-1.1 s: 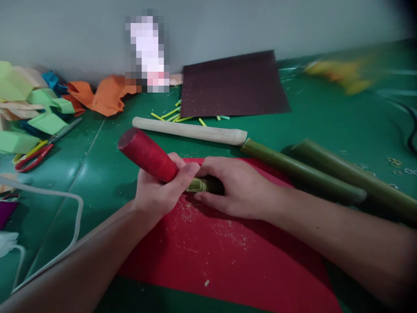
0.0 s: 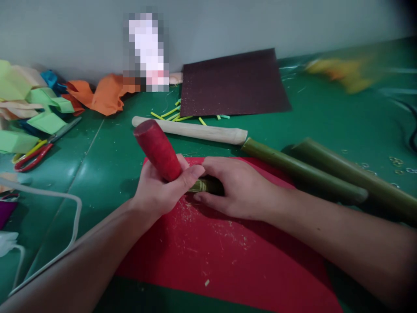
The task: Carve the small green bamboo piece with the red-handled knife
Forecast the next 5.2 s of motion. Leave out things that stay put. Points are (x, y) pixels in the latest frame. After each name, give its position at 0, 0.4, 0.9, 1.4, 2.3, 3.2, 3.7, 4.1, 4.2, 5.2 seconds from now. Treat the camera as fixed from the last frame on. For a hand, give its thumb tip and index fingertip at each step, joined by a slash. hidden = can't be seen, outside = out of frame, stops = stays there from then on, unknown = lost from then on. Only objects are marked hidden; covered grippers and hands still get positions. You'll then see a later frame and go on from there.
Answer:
red-handled carving knife: (163, 156) (147, 151) (161, 155) (155, 156) (152, 156) (151, 154) (164, 160) (167, 158) (165, 156) (156, 158)
left hand: (200, 167)/(187, 181) (191, 150)/(183, 168) (201, 164)/(187, 180) (194, 156)/(182, 178) (194, 157)/(181, 176) (195, 155)/(186, 166) (200, 170)/(185, 185) (202, 171)/(188, 184) (201, 171)/(189, 182) (195, 166)/(187, 177)

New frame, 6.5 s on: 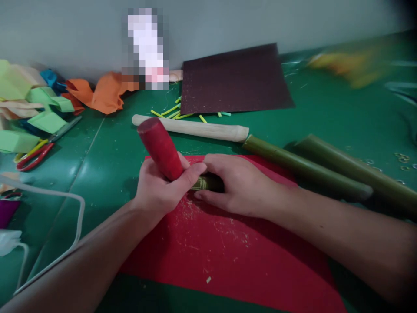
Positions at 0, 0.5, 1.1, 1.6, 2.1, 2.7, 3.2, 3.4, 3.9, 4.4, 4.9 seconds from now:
red-handled carving knife: (165, 156) (164, 158) (156, 156) (165, 158) (160, 158) (154, 159) (162, 157) (151, 155) (164, 156) (158, 156) (167, 160)
left hand: (200, 161)/(188, 174) (203, 168)/(187, 183) (196, 161)/(186, 177) (203, 165)/(191, 177) (200, 166)/(187, 182) (196, 160)/(185, 181) (201, 164)/(190, 176) (195, 154)/(184, 173) (203, 165)/(188, 180) (198, 159)/(186, 180) (206, 169)/(189, 183)

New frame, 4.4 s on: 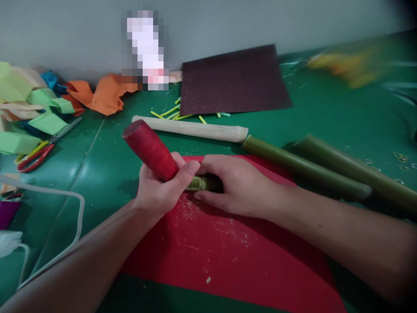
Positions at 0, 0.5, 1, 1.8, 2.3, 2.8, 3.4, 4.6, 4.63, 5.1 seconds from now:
red-handled carving knife: (158, 157) (166, 160) (158, 157) (160, 157) (150, 156) (164, 160) (160, 160) (164, 158) (164, 158) (153, 161)
left hand: (197, 160)/(185, 181) (205, 170)/(189, 184) (199, 163)/(186, 180) (200, 165)/(187, 184) (193, 152)/(183, 165) (203, 169)/(187, 185) (200, 165)/(187, 184) (205, 170)/(188, 183) (205, 170)/(189, 184) (197, 160)/(187, 172)

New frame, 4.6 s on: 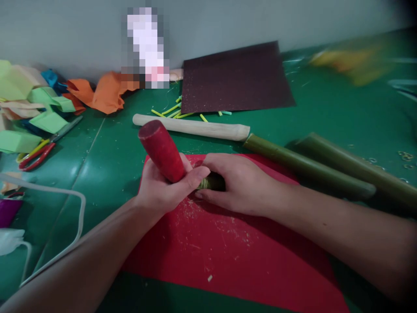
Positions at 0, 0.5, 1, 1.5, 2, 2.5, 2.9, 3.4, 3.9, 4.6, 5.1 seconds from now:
red-handled carving knife: (166, 156) (155, 159) (168, 160) (159, 156) (162, 155) (159, 157) (162, 152) (156, 155) (158, 150) (170, 150) (170, 149)
left hand: (207, 169)/(190, 182) (199, 158)/(189, 171) (210, 172)/(192, 184) (203, 162)/(189, 180) (203, 164)/(193, 174) (201, 162)/(188, 182) (203, 160)/(190, 174) (203, 154)/(188, 179) (195, 151)/(183, 175) (205, 158)/(189, 177) (197, 158)/(190, 170)
right hand: (198, 191)/(202, 182) (198, 191)/(199, 180) (198, 191)/(203, 182) (198, 191)/(200, 181) (197, 190)/(198, 178) (197, 191)/(200, 179) (198, 190)/(197, 178) stops

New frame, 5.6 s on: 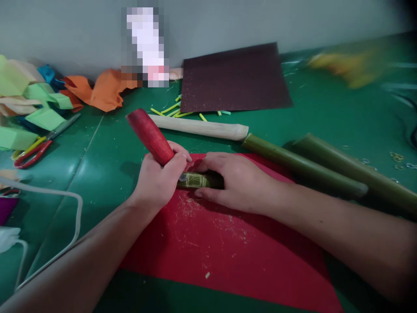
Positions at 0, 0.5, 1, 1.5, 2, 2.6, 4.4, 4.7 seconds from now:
red-handled carving knife: (158, 146) (159, 146) (160, 146) (148, 150) (165, 149) (149, 147) (148, 178) (157, 166)
small green bamboo piece: (198, 180) (198, 180) (197, 180) (198, 179) (200, 180) (198, 179) (203, 181) (205, 185)
left hand: (182, 155)/(188, 160) (184, 155)/(188, 163) (184, 154)/(186, 164) (187, 151)/(180, 180) (197, 159)/(189, 172) (193, 149)/(185, 161) (198, 182)/(192, 178) (200, 169)/(195, 175)
right hand: (197, 190)/(195, 176) (196, 190)/(195, 175) (197, 191)/(195, 176) (196, 190)/(198, 179) (196, 190)/(195, 179) (196, 189)/(197, 177) (205, 192)/(201, 182) (208, 191)/(203, 184)

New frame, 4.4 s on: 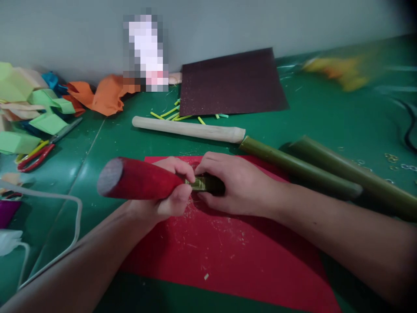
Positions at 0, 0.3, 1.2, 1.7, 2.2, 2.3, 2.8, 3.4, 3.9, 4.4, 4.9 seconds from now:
red-handled carving knife: (147, 181) (156, 168) (165, 175) (173, 162) (172, 162) (172, 164) (169, 173) (163, 180) (158, 177) (159, 158) (168, 158)
small green bamboo piece: (201, 183) (203, 187) (214, 189) (203, 198) (202, 198) (201, 198) (214, 189) (210, 193) (203, 193) stops
left hand: (195, 184)/(190, 180) (198, 172)/(193, 177) (211, 189)/(202, 190) (214, 181)/(203, 188) (218, 184)/(204, 186) (219, 185)/(204, 188) (216, 197)/(206, 194) (206, 187)/(199, 198) (198, 183)/(188, 201) (193, 167)/(187, 182) (206, 171)/(190, 185)
right hand: (203, 194)/(199, 184) (206, 193)/(201, 186) (200, 204)/(195, 192) (199, 204)/(194, 190) (199, 203)/(193, 190) (199, 204)/(193, 190) (200, 204)/(198, 191) (200, 202)/(206, 193) (199, 204)/(203, 193) (198, 200)/(199, 187) (197, 196)/(202, 186)

